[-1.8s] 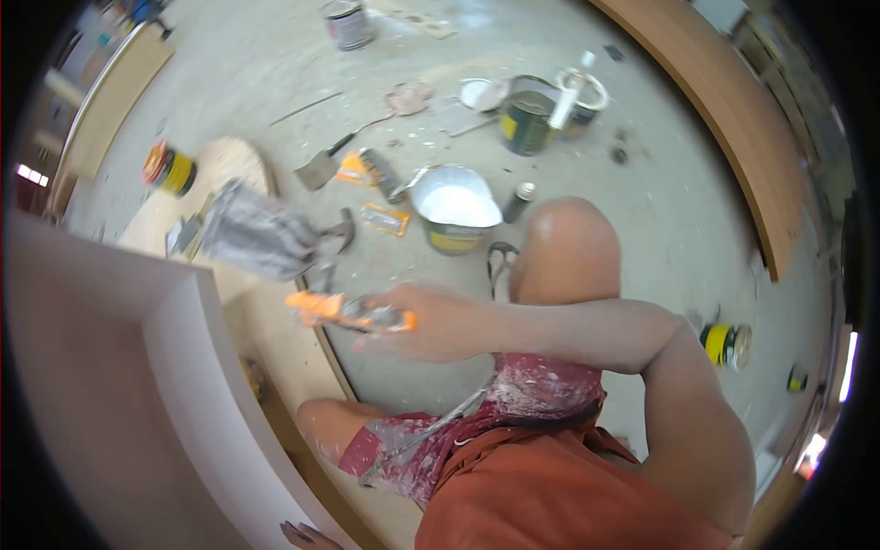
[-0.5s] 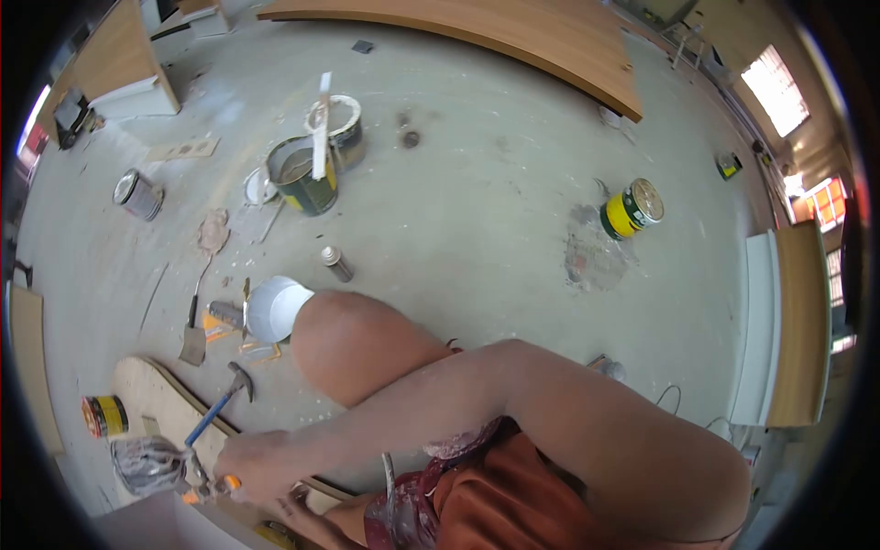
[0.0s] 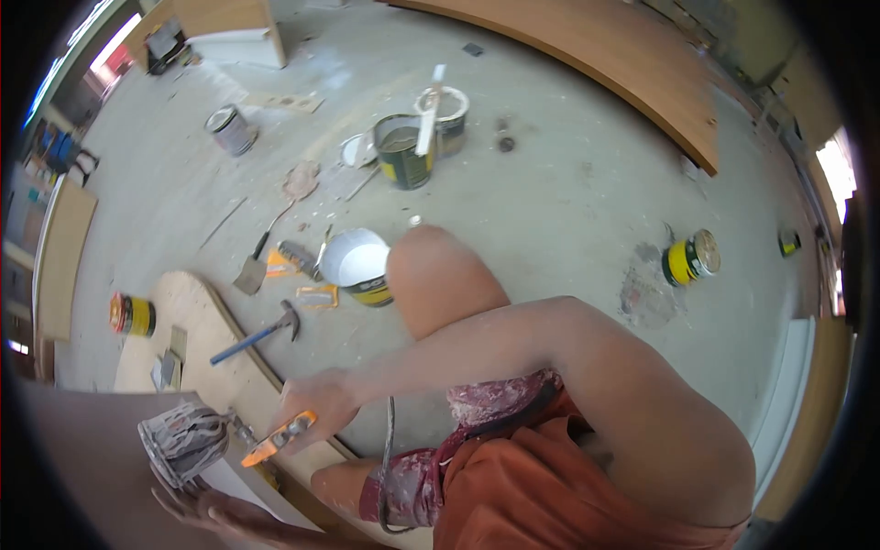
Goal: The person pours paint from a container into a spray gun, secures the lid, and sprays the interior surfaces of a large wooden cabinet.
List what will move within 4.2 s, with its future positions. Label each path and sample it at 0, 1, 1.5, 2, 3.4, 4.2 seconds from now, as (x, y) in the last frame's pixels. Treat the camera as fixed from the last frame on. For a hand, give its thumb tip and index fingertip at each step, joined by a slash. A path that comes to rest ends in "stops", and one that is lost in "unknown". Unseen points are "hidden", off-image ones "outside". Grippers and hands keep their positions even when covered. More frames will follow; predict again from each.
orange spray gun with metal cup: (264, 446) (280, 477) (279, 468) (281, 453) (305, 379) (380, 411)
round metal spray cup lid: (165, 433) (177, 499) (171, 496) (164, 515) (302, 462) (302, 462)
green and yellow can of white paint with spout: (359, 267) (359, 267) (359, 267) (359, 267) (373, 284) (252, 398)
paint-stained air hose: (388, 461) (353, 512) (357, 526) (376, 525) (376, 450) (401, 477)
left hand: (194, 510)/(157, 482) (186, 503)/(154, 488) (175, 497)/(152, 489) (168, 533)/(160, 515) (340, 288)/(335, 274) (238, 410)/(220, 386)
right hand: (298, 453)/(284, 444) (308, 481)/(289, 472) (308, 475)/(293, 467) (306, 471)/(299, 456) (325, 407)/(316, 387) (402, 427)/(390, 416)

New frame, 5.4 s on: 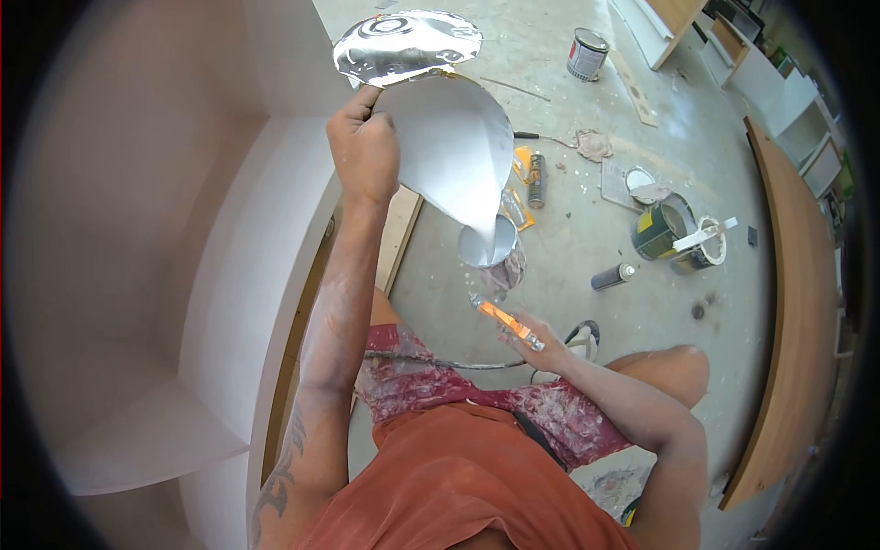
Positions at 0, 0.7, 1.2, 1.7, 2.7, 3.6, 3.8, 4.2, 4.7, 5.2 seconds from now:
orange spray gun with metal cup: (498, 313) (499, 314) (499, 314) (500, 312) (516, 327) (575, 286) (579, 293) (554, 277) (543, 270) (528, 265)
round metal spray cup lid: (364, 251) (364, 251) (364, 251) (364, 251) (364, 251) (364, 251) (364, 251) (372, 255) (396, 128) (539, 133)
green and yellow can of white paint with spout: (443, 144) (429, 143) (425, 137) (425, 133) (540, 201) (575, 229) stops
paint-stained air hose: (447, 363) (447, 363) (447, 363) (446, 360) (483, 336) (494, 302) (455, 312) (430, 318) (447, 328) (456, 329)
left hand: (389, 123)/(399, 78) (378, 123)/(393, 84) (365, 121)/(388, 97) (363, 117)/(375, 72) (500, 196)/(503, 175) (562, 229)/(552, 211) (430, 228)/(432, 216) (368, 268)/(374, 240) (392, 136)/(376, 107) (547, 175)/(499, 101)
right hand: (503, 338)/(504, 320) (501, 339)/(504, 321) (502, 338)/(503, 320) (502, 337)/(501, 317) (520, 350)/(522, 315) (547, 306)/(555, 282) (550, 320)/(560, 299) (542, 301)/(545, 285) (529, 293)/(533, 278) (517, 290)/(519, 274)

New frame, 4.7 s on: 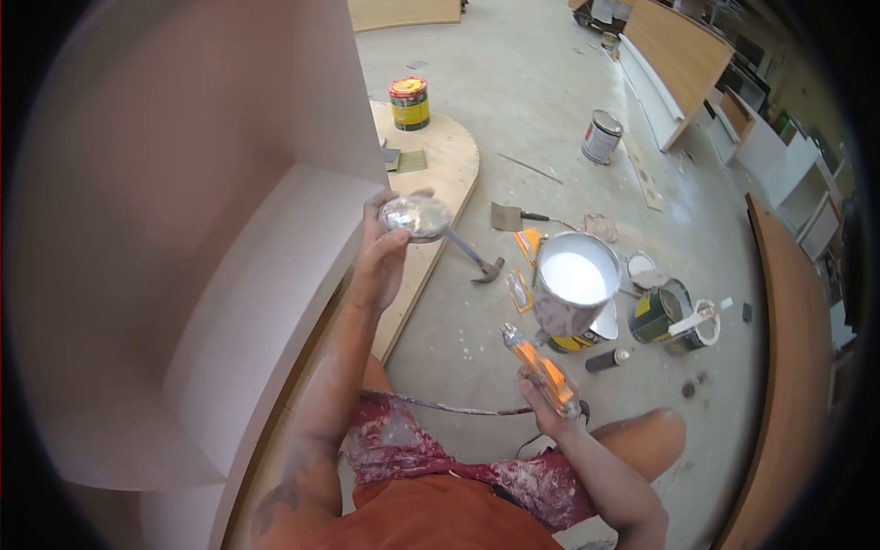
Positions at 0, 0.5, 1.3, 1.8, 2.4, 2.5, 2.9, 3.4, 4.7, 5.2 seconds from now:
orange spray gun with metal cup: (536, 363) (523, 358) (525, 366) (502, 362) (475, 143) (410, 184) (382, 214) (400, 222) outside (336, 191)
round metal spray cup lid: (415, 217) (548, 251) (545, 261) (503, 272) outside (398, 66) (394, 124) (414, 134) hidden (328, 118)
paint-stained air hose: (440, 407) (448, 409) (457, 409) (419, 419) (355, 401) (354, 406) (307, 393) (326, 394) (259, 274) (260, 382)
left hand: (412, 230)/(399, 194) (548, 297)/(516, 218) (561, 304)/(513, 242) (484, 346)/(459, 240) (304, 456)/(301, 462) (308, 480)/(308, 489) (293, 491)/(296, 501) (308, 501)/(313, 512) (307, 446)/(299, 440) (233, 469)/(235, 478)
right hand: (521, 383)/(526, 369) (510, 380)/(513, 364) (507, 380)/(510, 363) (494, 389)/(496, 370) (433, 209)/(437, 214) (392, 229)/(396, 250) (364, 240)/(367, 258) (380, 251)/(381, 258) (288, 1)/(302, 25) (318, 215)/(332, 231)

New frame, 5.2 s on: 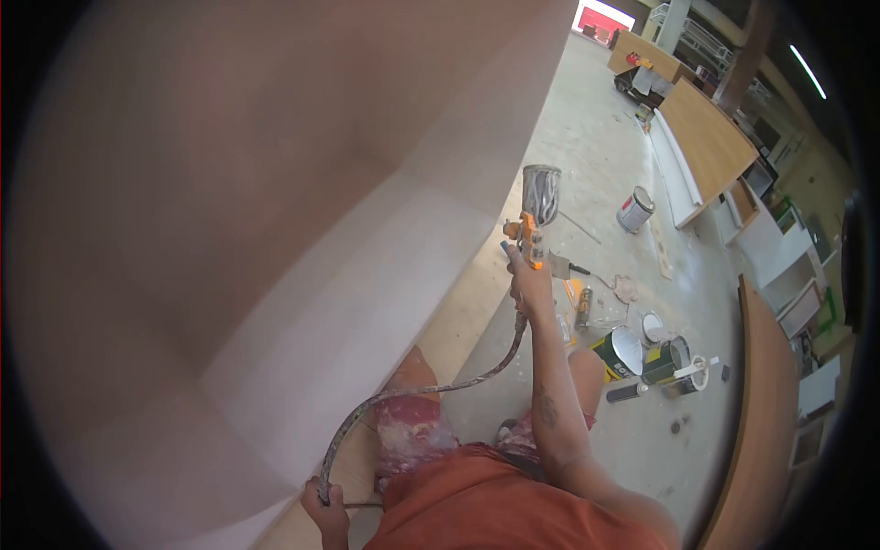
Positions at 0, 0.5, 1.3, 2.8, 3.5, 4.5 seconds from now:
orange spray gun with metal cup: (529, 230) (583, 74) (549, 81) (481, 156) (452, 182) (446, 161)
round metal spray cup lid: (542, 169) (660, 2) (621, 13) (505, 100) (466, 127) (471, 105)
paint-stained air hose: (419, 390) (412, 259) (379, 260) (363, 317) (364, 341) (346, 321)
left hand: (336, 484)/(328, 494) (385, 456)/(374, 449) (371, 441)/(363, 432) (320, 436)/(311, 425) (326, 435)/(316, 423) (315, 438)/(304, 426)
right hand: (511, 245)/(511, 260) (544, 88)/(538, 106) (509, 98)/(504, 114) (459, 173)/(464, 187) (436, 194)/(441, 212) (426, 176)/(430, 185)

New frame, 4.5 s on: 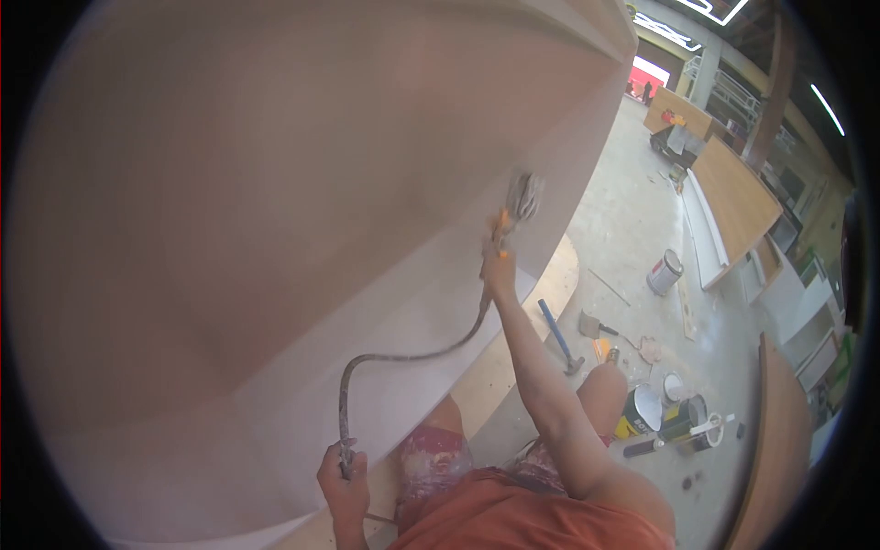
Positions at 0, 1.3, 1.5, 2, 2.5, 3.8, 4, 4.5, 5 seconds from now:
orange spray gun with metal cup: (503, 224) (522, 130) (491, 193) (509, 105) (472, 202) (473, 98) (453, 167) (465, 93) (445, 195)
round metal spray cup lid: (529, 175) (574, 70) (517, 142) (565, 46) (486, 159) (519, 42) (476, 118) (514, 31) (455, 157)
paint-stained air hose: (406, 357) (399, 290) (398, 342) (399, 276) (392, 346) (376, 273) (371, 320) (373, 268) (367, 338)
left hand: (363, 458)/(354, 446) (408, 448)/(397, 427) (379, 456)/(366, 438) (417, 442)/(402, 422) (370, 453)/(362, 437) (409, 433)/(392, 410) (386, 445)/(369, 423) (407, 434)/(388, 412) (375, 447)/(359, 429)
right hand: (485, 236)/(486, 244) (500, 143)/(498, 153) (476, 208)/(476, 214) (484, 120)/(486, 129) (455, 211)/(455, 222) (451, 112)/(456, 113) (437, 180)/(441, 184) (442, 108)/(446, 104) (425, 209)/(426, 205)

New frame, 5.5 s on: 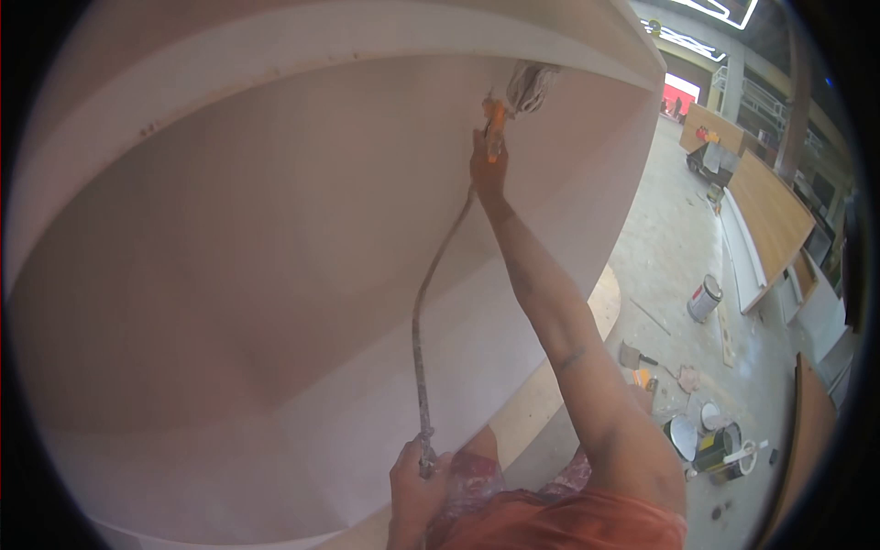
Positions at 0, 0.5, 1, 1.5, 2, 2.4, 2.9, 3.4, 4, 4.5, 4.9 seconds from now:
orange spray gun with metal cup: (496, 117) (478, 222) (489, 169) (517, 125) (502, 225) (538, 163) (527, 255) (577, 187) (599, 196) (571, 295) (640, 197)
round metal spray cup lid: (540, 65) (484, 187) (513, 117) (563, 73) (517, 176) (584, 102) (540, 207) (622, 125) (656, 128) (587, 246) (701, 132)
paint-stained air hose: (419, 296) (402, 360) (409, 336) (415, 302) (421, 376) (425, 329) (444, 398) (447, 350) (459, 354) (478, 429) (498, 341)
left hand: (450, 458)/(432, 434) (407, 477)/(394, 458) (434, 472)/(419, 450) (448, 467)/(431, 446) (410, 478)/(398, 460) (439, 474)/(430, 455) (421, 483)/(412, 463) (455, 486)/(445, 462) (457, 492)/(447, 468) (446, 494)/(438, 471) (480, 489)/(472, 466)
right hand: (477, 128)/(487, 122) (458, 237)/(466, 238) (471, 181)/(475, 187) (491, 134)/(491, 133) (489, 232)/(492, 248) (515, 180)/(515, 187) (512, 263)/(512, 277) (553, 206)/(551, 211) (569, 214)/(567, 229) (557, 306)/(555, 307) (611, 215)/(606, 228)

